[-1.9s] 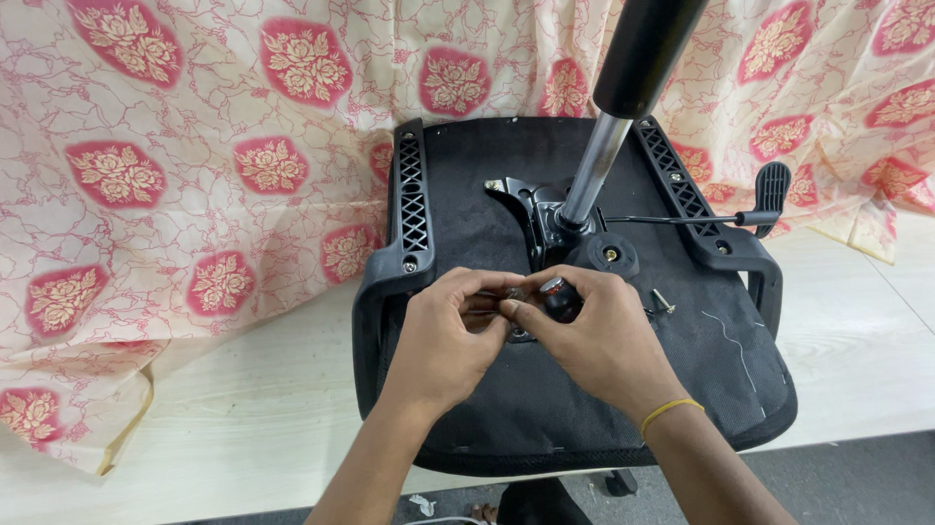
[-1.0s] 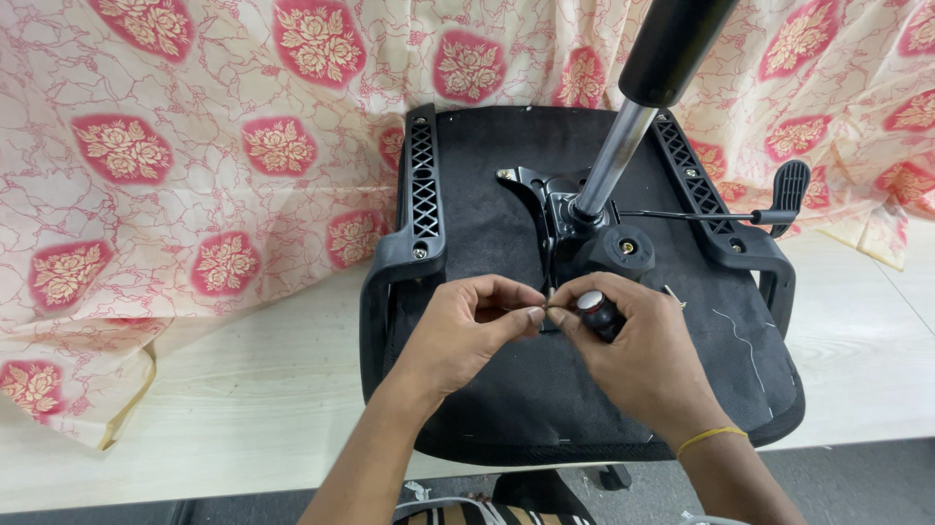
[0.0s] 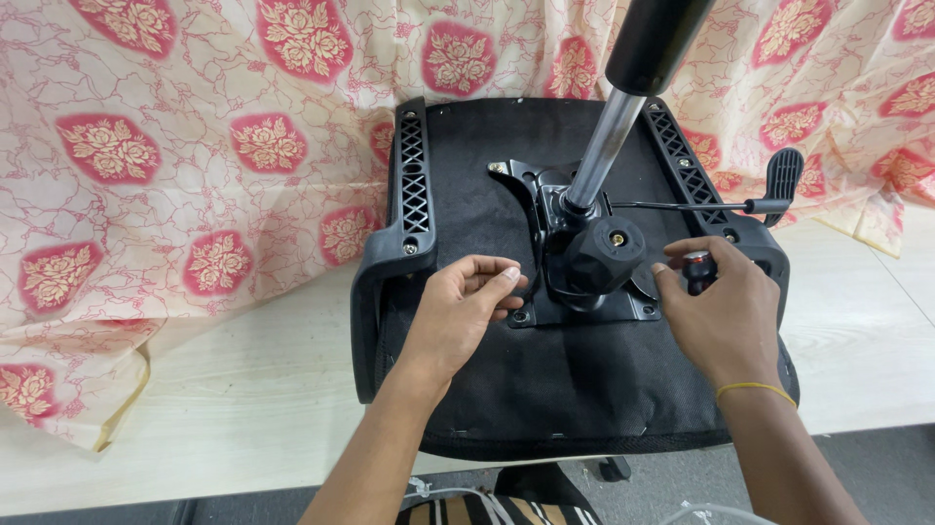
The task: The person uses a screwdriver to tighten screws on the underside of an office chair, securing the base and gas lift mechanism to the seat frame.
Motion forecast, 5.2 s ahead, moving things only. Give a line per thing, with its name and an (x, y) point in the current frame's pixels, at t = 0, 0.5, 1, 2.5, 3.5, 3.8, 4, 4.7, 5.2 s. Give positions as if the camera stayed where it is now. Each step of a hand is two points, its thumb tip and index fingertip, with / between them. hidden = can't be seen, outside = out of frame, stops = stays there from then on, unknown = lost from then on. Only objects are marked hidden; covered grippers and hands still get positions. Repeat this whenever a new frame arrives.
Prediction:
red and black screwdriver: (698, 271) (697, 304) (644, 328) (519, 85) (515, 86) (513, 64) (510, 66) (487, 68) (549, 45)
left hand: (512, 270)/(521, 272) (531, 264)/(536, 259) (644, 384)/(612, 328) (493, 174)/(498, 159) (506, 194)/(512, 186) (477, 177)/(483, 168) (461, 174)/(464, 159) (460, 170)/(460, 155) (492, 171)/(519, 140)
right hand: (660, 270)/(670, 258) (712, 267)/(661, 260) (643, 322)/(642, 286) (518, 56)/(524, 11) (500, 76)/outside (513, 60)/outside (513, 44)/(510, 29) (499, 55)/outside (550, 32)/outside

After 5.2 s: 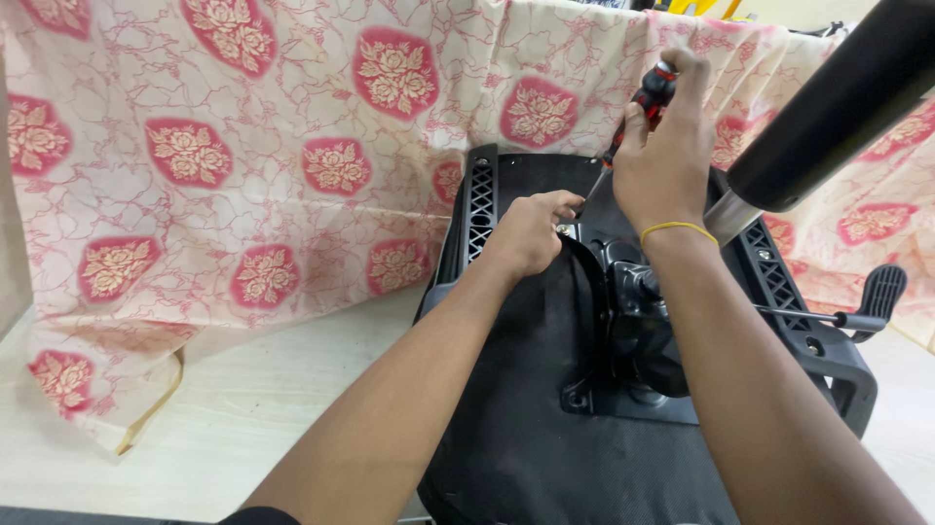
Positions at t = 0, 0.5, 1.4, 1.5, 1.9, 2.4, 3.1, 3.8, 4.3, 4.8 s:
red and black screwdriver: (631, 124) (609, 144) (594, 157) (594, 154) (591, 146) (588, 147) (587, 142) (600, 140) (596, 143) (586, 153)
left hand: (544, 233)/(576, 205) (541, 233)/(566, 217) (569, 225)/(569, 202) (574, 201)/(580, 167) (588, 149)/(605, 102) (606, 140)/(602, 114) (595, 141)/(606, 108) (597, 157)/(596, 123) (601, 164)/(594, 143) (598, 170)/(575, 152)
right hand: (633, 110)/(663, 58) (613, 132)/(638, 84) (606, 101)/(614, 84) (611, 98)/(614, 84) (605, 106)/(610, 86) (599, 104)/(608, 87) (604, 112)/(610, 86) (628, 105)/(612, 87) (611, 110)/(597, 99) (597, 118)/(595, 102)

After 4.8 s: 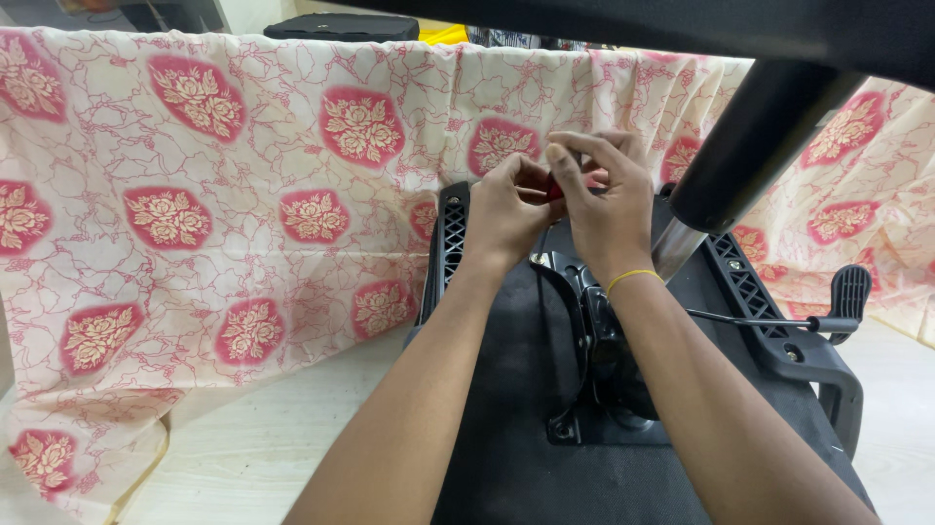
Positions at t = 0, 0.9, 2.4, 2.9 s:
left hand: (569, 200)/(547, 185) (569, 193)/(550, 176) (573, 175)/(564, 147) (572, 174)/(570, 148)
right hand: (560, 154)/(557, 139) (563, 152)/(574, 127) (573, 142)/(571, 118) (577, 144)/(573, 118)

